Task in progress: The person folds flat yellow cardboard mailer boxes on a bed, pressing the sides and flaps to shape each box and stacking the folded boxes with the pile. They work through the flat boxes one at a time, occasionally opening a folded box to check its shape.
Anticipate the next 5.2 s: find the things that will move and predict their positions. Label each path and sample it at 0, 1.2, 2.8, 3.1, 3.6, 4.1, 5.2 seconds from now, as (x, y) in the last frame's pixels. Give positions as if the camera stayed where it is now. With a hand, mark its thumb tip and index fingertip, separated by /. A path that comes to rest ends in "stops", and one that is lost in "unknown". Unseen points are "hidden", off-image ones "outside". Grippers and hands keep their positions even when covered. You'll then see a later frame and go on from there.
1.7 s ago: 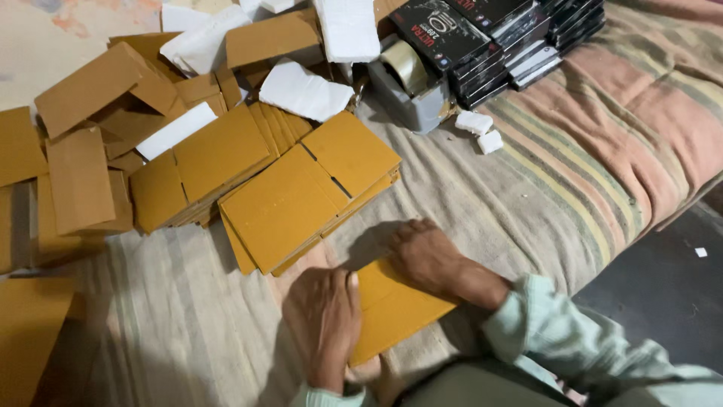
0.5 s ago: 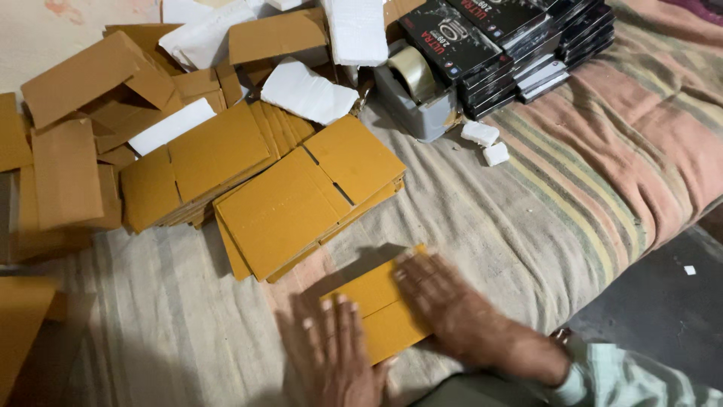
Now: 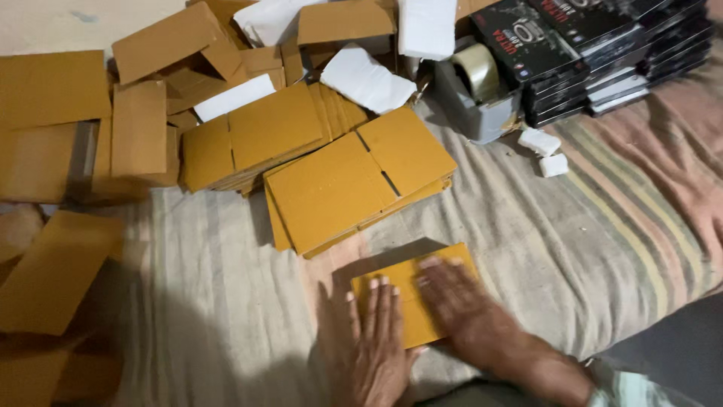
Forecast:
yellow cardboard mailer box: (359, 179) (359, 179) (359, 179) (359, 181) (379, 197) (417, 296) (401, 288)
left hand: (417, 348)/(387, 292) (396, 265)/(383, 265) (316, 280)/(308, 268) (310, 246)/(304, 243) (319, 284)/(312, 268) (323, 345)/(344, 301) (341, 354)/(359, 280)
right hand: (435, 331)/(421, 280) (409, 267)/(420, 257) (320, 267)/(313, 253) (424, 197)/(445, 157) (497, 186)/(488, 178) (486, 260)/(450, 251) (442, 320)/(432, 270)

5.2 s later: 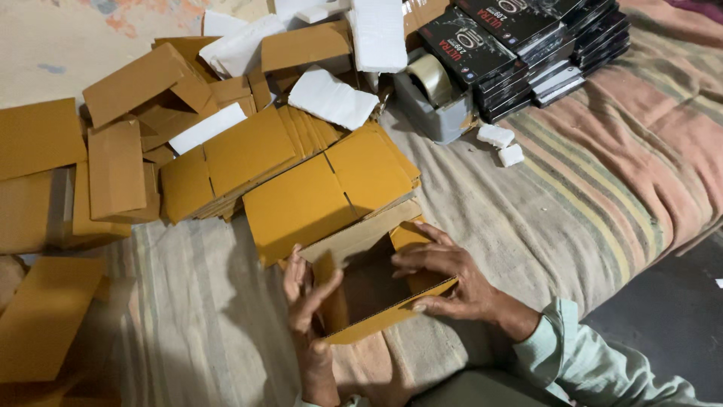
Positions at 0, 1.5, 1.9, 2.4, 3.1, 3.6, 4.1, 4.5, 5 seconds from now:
yellow cardboard mailer box: (371, 280) (394, 265) (385, 272) (384, 273) (380, 274) (377, 281) (378, 279) (381, 273) (384, 268)
left hand: (317, 345)/(332, 278) (313, 318)/(317, 265) (353, 256)/(342, 244) (356, 248)/(351, 253) (359, 255)/(353, 249) (357, 248)/(349, 255) (356, 243)/(346, 249) (382, 266)/(359, 237) (397, 326)/(361, 258)
right hand: (412, 306)/(398, 261) (331, 301)/(327, 255) (371, 252)/(375, 230) (366, 258)/(372, 241) (366, 259)/(373, 242) (364, 254)/(376, 241) (362, 248)/(375, 236) (372, 258)/(372, 230) (384, 314)/(369, 254)

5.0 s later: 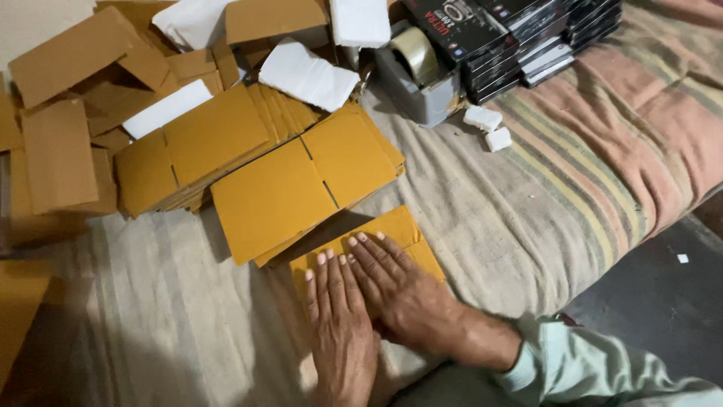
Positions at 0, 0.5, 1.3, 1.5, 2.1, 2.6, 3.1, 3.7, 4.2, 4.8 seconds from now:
yellow cardboard mailer box: (367, 269) (367, 264) (360, 266) (360, 268) (362, 278) (369, 278) (357, 275) (351, 286) (360, 280) (371, 278)
left hand: (381, 325)/(342, 257) (370, 323)/(334, 260) (363, 318)/(320, 281) (340, 269)/(324, 262) (317, 299)/(309, 283) (365, 332)/(330, 285) (334, 299)/(279, 272) (315, 313)/(311, 275) (322, 288)/(309, 265) (336, 272)/(314, 253)
right hand: (368, 317)/(351, 254) (370, 308)/(356, 256) (410, 303)/(409, 245) (378, 275)/(371, 234) (408, 258)/(411, 236) (436, 292)/(398, 247) (409, 257)/(410, 209) (362, 278)/(373, 231) (367, 268)/(372, 229) (393, 241)/(395, 207)

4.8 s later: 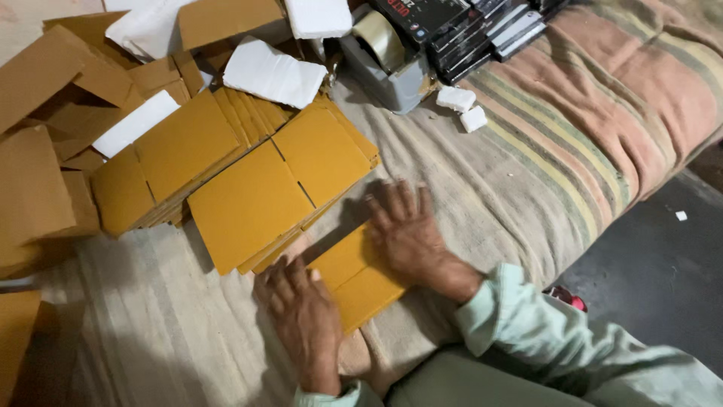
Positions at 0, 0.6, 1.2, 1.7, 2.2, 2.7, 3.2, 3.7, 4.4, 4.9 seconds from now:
left hand: (317, 273)/(295, 256) (313, 274)/(292, 259) (336, 281)/(304, 258) (324, 280)/(290, 255) (314, 283)/(283, 261) (321, 271)/(311, 261) (318, 250)/(315, 253) (324, 252)/(316, 245) (318, 257)/(313, 261) (325, 265)/(319, 261)
right hand: (373, 235)/(373, 200) (369, 240)/(374, 206) (350, 281)/(344, 240) (353, 263)/(349, 220) (358, 251)/(355, 212) (351, 254)/(357, 243) (343, 234)/(358, 234) (329, 255)/(337, 243) (346, 254)/(352, 247) (339, 266)/(346, 246)

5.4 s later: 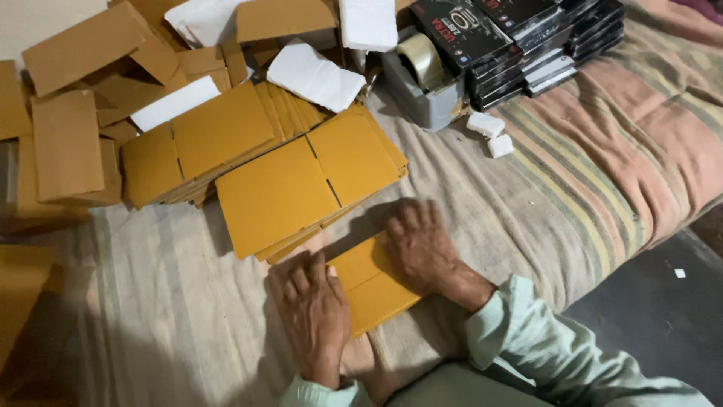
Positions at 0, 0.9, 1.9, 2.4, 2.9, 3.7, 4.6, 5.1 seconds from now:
left hand: (334, 270)/(319, 251) (337, 296)/(313, 263) (385, 320)/(352, 265) (373, 326)/(335, 273) (375, 327)/(339, 273) (347, 269)/(329, 244) (369, 322)/(333, 285) (337, 272)/(319, 246)
right hand: (383, 248)/(391, 219) (397, 246)/(397, 205) (403, 290)/(386, 246) (392, 304)/(371, 261) (379, 321)/(363, 264) (341, 264)/(342, 252) (398, 304)/(386, 249) (372, 253)/(369, 221)

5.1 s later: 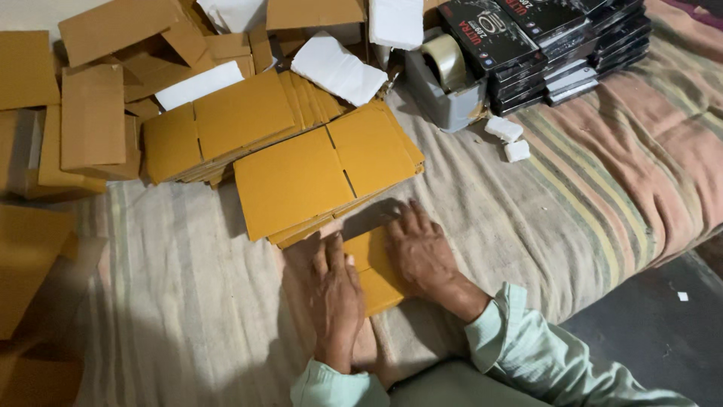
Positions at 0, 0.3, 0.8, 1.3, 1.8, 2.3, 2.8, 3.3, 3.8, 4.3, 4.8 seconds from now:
left hand: (351, 260)/(335, 234) (361, 256)/(333, 239) (349, 255)/(332, 237) (353, 255)/(333, 241) (354, 253)/(332, 246) (349, 253)/(332, 242) (347, 257)/(332, 245) (353, 264)/(299, 249) (349, 292)/(316, 272) (349, 312)/(311, 274) (366, 323)/(339, 279)
right hand: (386, 244)/(385, 214) (386, 250)/(394, 217) (388, 242)/(389, 212) (380, 253)/(393, 217) (373, 252)/(395, 218) (385, 243)/(394, 216) (389, 246)/(398, 225) (387, 247)/(420, 209) (410, 273)/(423, 228) (442, 283)/(427, 219) (456, 268)/(431, 245)

